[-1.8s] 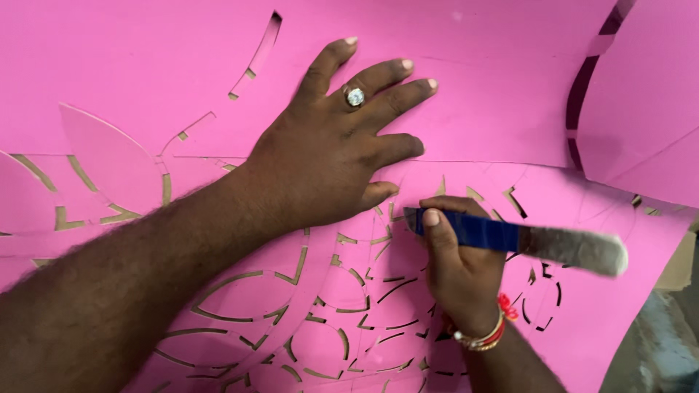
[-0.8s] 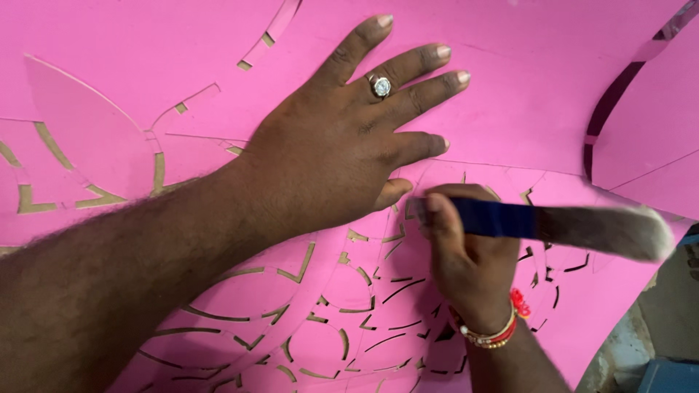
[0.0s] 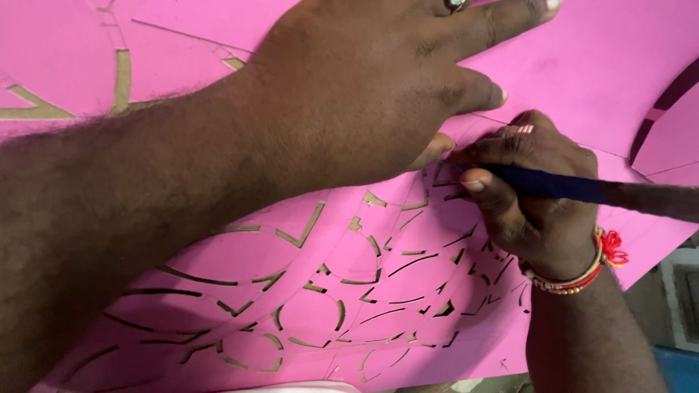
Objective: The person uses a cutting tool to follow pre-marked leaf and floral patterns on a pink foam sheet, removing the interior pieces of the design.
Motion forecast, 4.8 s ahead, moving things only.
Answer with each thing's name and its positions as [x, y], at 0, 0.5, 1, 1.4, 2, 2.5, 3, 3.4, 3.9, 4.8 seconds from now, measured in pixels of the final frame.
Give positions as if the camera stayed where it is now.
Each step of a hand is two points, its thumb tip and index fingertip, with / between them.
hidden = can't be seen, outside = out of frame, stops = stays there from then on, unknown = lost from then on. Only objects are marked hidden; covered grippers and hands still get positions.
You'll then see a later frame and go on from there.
metal cutting blade with blue tape grip: [595, 192] [575, 161] [640, 221] [597, 259] [580, 254] [579, 244] [576, 256] [580, 252] [574, 249] [582, 238]
left hand: [437, 136]/[460, 101] [438, 150]/[485, 93] [434, 160]/[473, 98] [444, 178]/[480, 83] [451, 159]/[458, 85] [450, 158]/[457, 83] [450, 167]/[466, 85] [447, 162]/[456, 86] [451, 168]/[465, 84] [450, 173]/[466, 86]
right hand: [459, 170]/[469, 163] [442, 160]/[456, 153] [531, 189]/[515, 171] [507, 207]/[505, 195] [507, 192]/[495, 188] [492, 186]/[469, 190] [505, 193]/[487, 191] [503, 191]/[485, 189] [500, 192]/[481, 190] [503, 184]/[481, 183]

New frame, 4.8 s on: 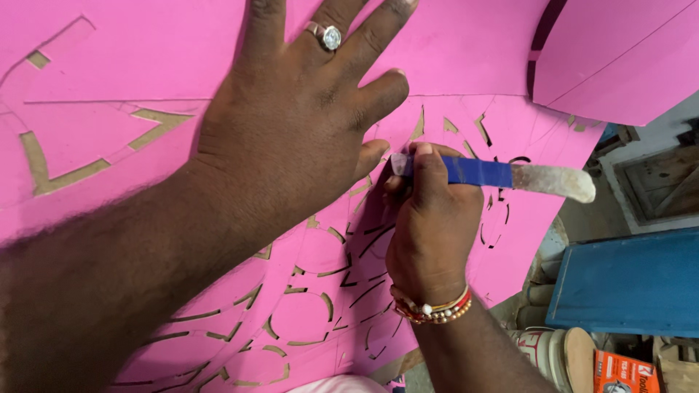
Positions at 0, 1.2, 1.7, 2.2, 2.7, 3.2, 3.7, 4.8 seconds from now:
metal cutting blade with blue tape grip: [497, 175] [511, 154] [493, 128] [520, 172] [544, 193] [550, 181] [545, 190] [531, 191]
pink sheet with long curved slots: [431, 35] [431, 35] [431, 35] [431, 35] [431, 35] [431, 35] outside outside
left hand: [377, 153]/[366, 74] [377, 149]/[363, 76] [372, 146]/[363, 80] [395, 175]/[398, 73] [408, 171]/[393, 164] [419, 191]/[404, 184] [396, 134]/[398, 103] [374, 51]/[402, 14]
right hand: [425, 148]/[408, 153] [409, 158]/[410, 148] [399, 159]/[406, 156] [428, 160]/[424, 143] [476, 160]/[477, 128] [495, 151]/[497, 114] [489, 155]/[488, 130] [456, 161]/[455, 145]

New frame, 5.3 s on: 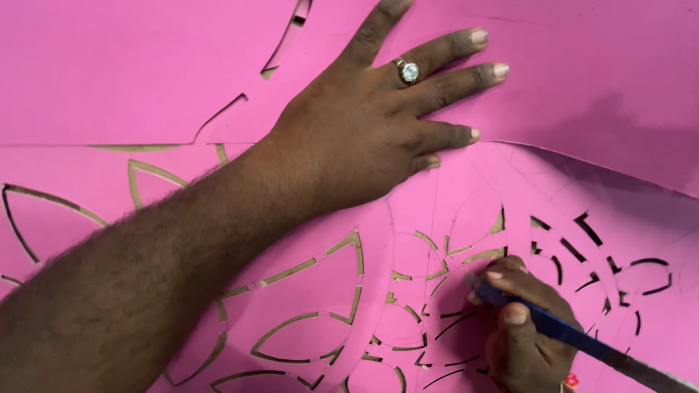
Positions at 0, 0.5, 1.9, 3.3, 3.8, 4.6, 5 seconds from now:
metal cutting blade with blue tape grip: [590, 346] [564, 331] [562, 271] [522, 171] [490, 143] [549, 142] [516, 117]
pink sheet with long curved slots: [513, 33] [480, 46] stops
left hand: [438, 167]/[463, 133] [386, 218]/[445, 144] [415, 157]/[436, 151] [426, 157]/[418, 153] [417, 146]/[411, 144] [416, 132]/[419, 128] [416, 116]/[420, 128]
right hand: [510, 307]/[494, 282] [472, 292]/[474, 270] [471, 250]/[461, 232] [429, 173]/[427, 178] [407, 182]/[412, 183] [436, 156]/[439, 161] [423, 165]/[428, 164]

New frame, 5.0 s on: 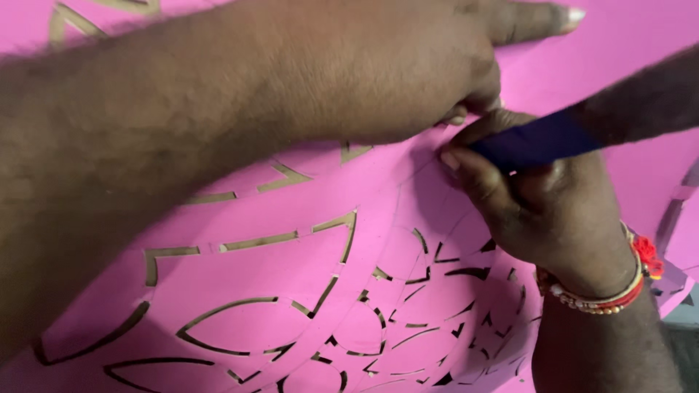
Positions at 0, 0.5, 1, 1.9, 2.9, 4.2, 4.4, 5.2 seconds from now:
metal cutting blade with blue tape grip: [579, 131] [582, 262] [556, 241] [544, 224] [555, 239] [567, 215] [562, 220] [550, 194]
left hand: [463, 100]/[455, 116] [445, 136]/[468, 106] [442, 148]/[483, 101] [449, 142]/[486, 100] [431, 144]/[477, 97] [440, 134]/[461, 105] [444, 133]/[447, 109] [479, 124]/[492, 99]
right hand: [455, 156]/[458, 156] [502, 211]/[482, 194] [468, 184]/[445, 185] [453, 180]/[432, 184] [461, 185]/[436, 189] [457, 182]/[441, 191] [450, 183]/[438, 187] [412, 179]/[419, 200]

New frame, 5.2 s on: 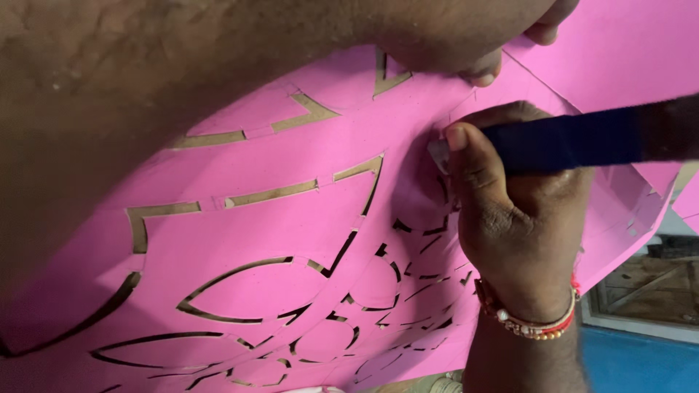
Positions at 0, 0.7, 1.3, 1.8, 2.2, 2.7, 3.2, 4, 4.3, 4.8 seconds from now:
metal cutting blade with blue tape grip: [623, 135] [590, 173] [642, 164] [632, 142] [625, 139] [596, 166] [630, 179] [614, 156] [614, 191] [637, 162]
left hand: [507, 61]/[525, 30] [497, 75]/[533, 26] [444, 71]/[469, 45] [441, 107]/[516, 31] unknown
right hand: [450, 122]/[454, 147] [434, 154]/[432, 175] [513, 135]/[486, 137] [476, 125]/[475, 140] [454, 119]/[454, 141] [444, 149]/[442, 172] [478, 142]/[473, 149] [444, 141]/[448, 163] [468, 161]/[460, 168] [483, 129]/[466, 134]

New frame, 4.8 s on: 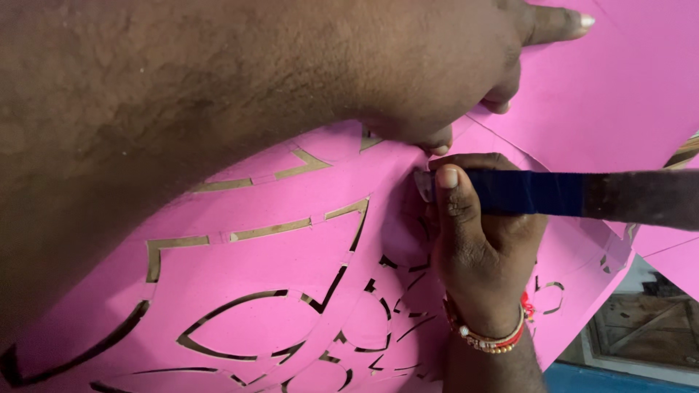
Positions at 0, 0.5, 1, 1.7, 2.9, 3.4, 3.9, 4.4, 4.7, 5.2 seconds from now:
metal cutting blade with blue tape grip: [573, 195] [556, 172] [585, 221] [572, 204] [545, 208] [526, 199] [503, 173] [471, 162] [472, 159] [539, 193]
left hand: [434, 123]/[479, 96] [422, 134]/[464, 102] [429, 130]/[473, 103] [431, 126]/[469, 98] [406, 159]/[486, 99] [379, 205]/[489, 108] [378, 209]/[485, 118] [369, 213]/[474, 118] [370, 213]/[476, 118] [373, 210]/[479, 114]
right hand: [453, 169]/[441, 173] [423, 172]/[425, 193] [475, 177]/[458, 183] [469, 155]/[444, 169] [429, 237]/[429, 214] [423, 233]/[428, 218] [415, 221]/[419, 203] [409, 214]/[411, 196] [417, 217]/[422, 199] [444, 231]/[442, 207]

